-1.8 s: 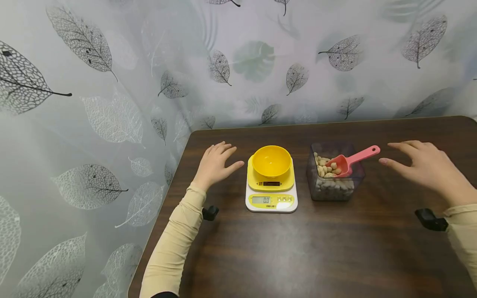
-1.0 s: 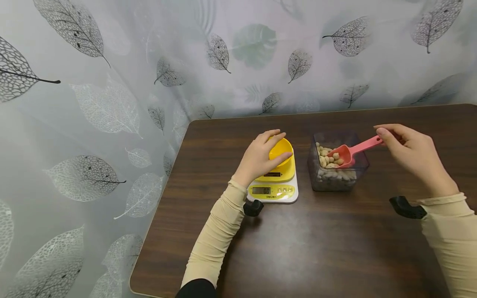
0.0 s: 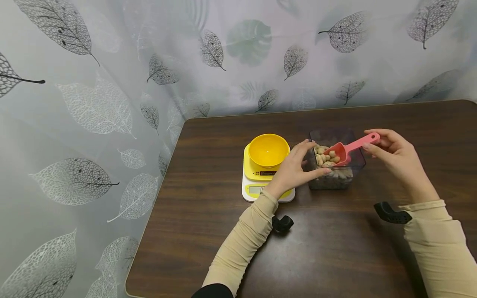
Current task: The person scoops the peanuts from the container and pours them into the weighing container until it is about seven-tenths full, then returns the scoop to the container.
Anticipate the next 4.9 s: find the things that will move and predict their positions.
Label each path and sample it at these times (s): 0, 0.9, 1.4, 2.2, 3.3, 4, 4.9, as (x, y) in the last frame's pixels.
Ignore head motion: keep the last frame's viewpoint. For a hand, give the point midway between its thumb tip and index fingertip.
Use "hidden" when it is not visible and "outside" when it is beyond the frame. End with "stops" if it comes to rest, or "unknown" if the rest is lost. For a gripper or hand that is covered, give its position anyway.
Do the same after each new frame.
pink plastic scoop: (348, 149) (343, 152) (344, 151) (343, 150) (352, 150) (358, 150) (362, 145)
right hand: (368, 140) (361, 144) (361, 143) (362, 141) (379, 142) (386, 145) (392, 140)

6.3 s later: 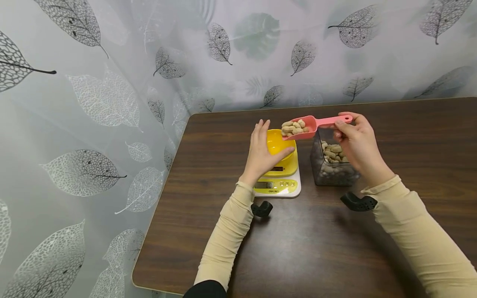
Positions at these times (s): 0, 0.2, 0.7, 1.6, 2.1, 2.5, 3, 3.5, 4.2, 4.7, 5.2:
pink plastic scoop: (315, 125) (313, 126) (311, 129) (310, 134) (311, 135) (311, 135) (324, 122) (365, 113) (364, 131) (360, 135) (358, 136)
left hand: (283, 134) (280, 138) (278, 143) (278, 143) unknown
right hand: (341, 116) (338, 118) (335, 120) (330, 120) (330, 121) (331, 120) (349, 107) (397, 99) (384, 116) (372, 122) (373, 123)

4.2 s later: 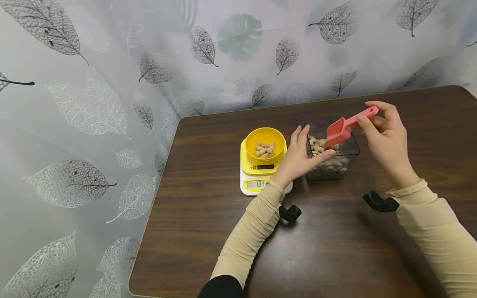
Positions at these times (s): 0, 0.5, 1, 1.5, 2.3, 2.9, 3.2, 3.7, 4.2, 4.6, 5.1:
pink plastic scoop: (347, 126) (343, 130) (343, 131) (342, 134) (338, 131) (330, 132) (333, 134) (336, 136) stops
right hand: (365, 110) (353, 117) (356, 117) (359, 116) (350, 118) (334, 117) (341, 120) (348, 121) stops

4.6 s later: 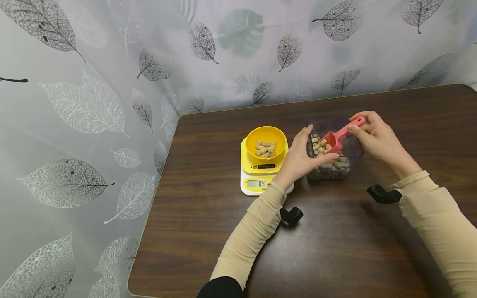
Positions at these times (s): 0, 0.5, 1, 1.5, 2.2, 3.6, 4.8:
pink plastic scoop: (340, 137) (340, 137) (339, 138) (339, 139) (350, 138) (357, 133) (308, 114)
right hand: (351, 123) (353, 123) (352, 123) (355, 124) (375, 128) (388, 126) (333, 103)

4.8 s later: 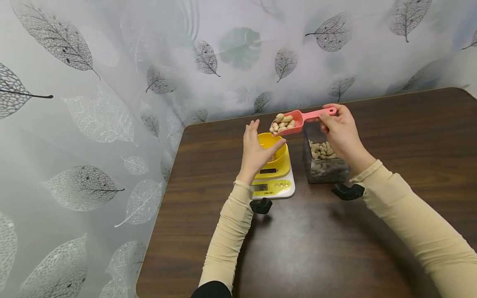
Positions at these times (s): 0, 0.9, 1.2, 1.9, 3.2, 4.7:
pink plastic scoop: (302, 119) (294, 133) (295, 134) (294, 134) (346, 115) (341, 137)
left hand: (272, 130) (267, 149) (267, 149) (266, 149) (302, 135) (322, 143)
right hand: (324, 109) (311, 119) (309, 119) (309, 119) (370, 98) (352, 126)

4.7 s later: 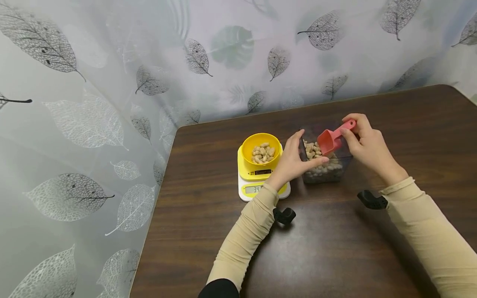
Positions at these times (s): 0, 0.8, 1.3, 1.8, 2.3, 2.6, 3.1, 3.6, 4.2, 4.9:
pink plastic scoop: (335, 137) (328, 140) (330, 141) (331, 142) (325, 142) (325, 141) (327, 141) (327, 140) (326, 138) (335, 142)
right hand: (346, 125) (334, 126) (342, 126) (341, 131) (338, 132) (338, 132) (342, 130) (341, 127) (342, 126) (357, 132)

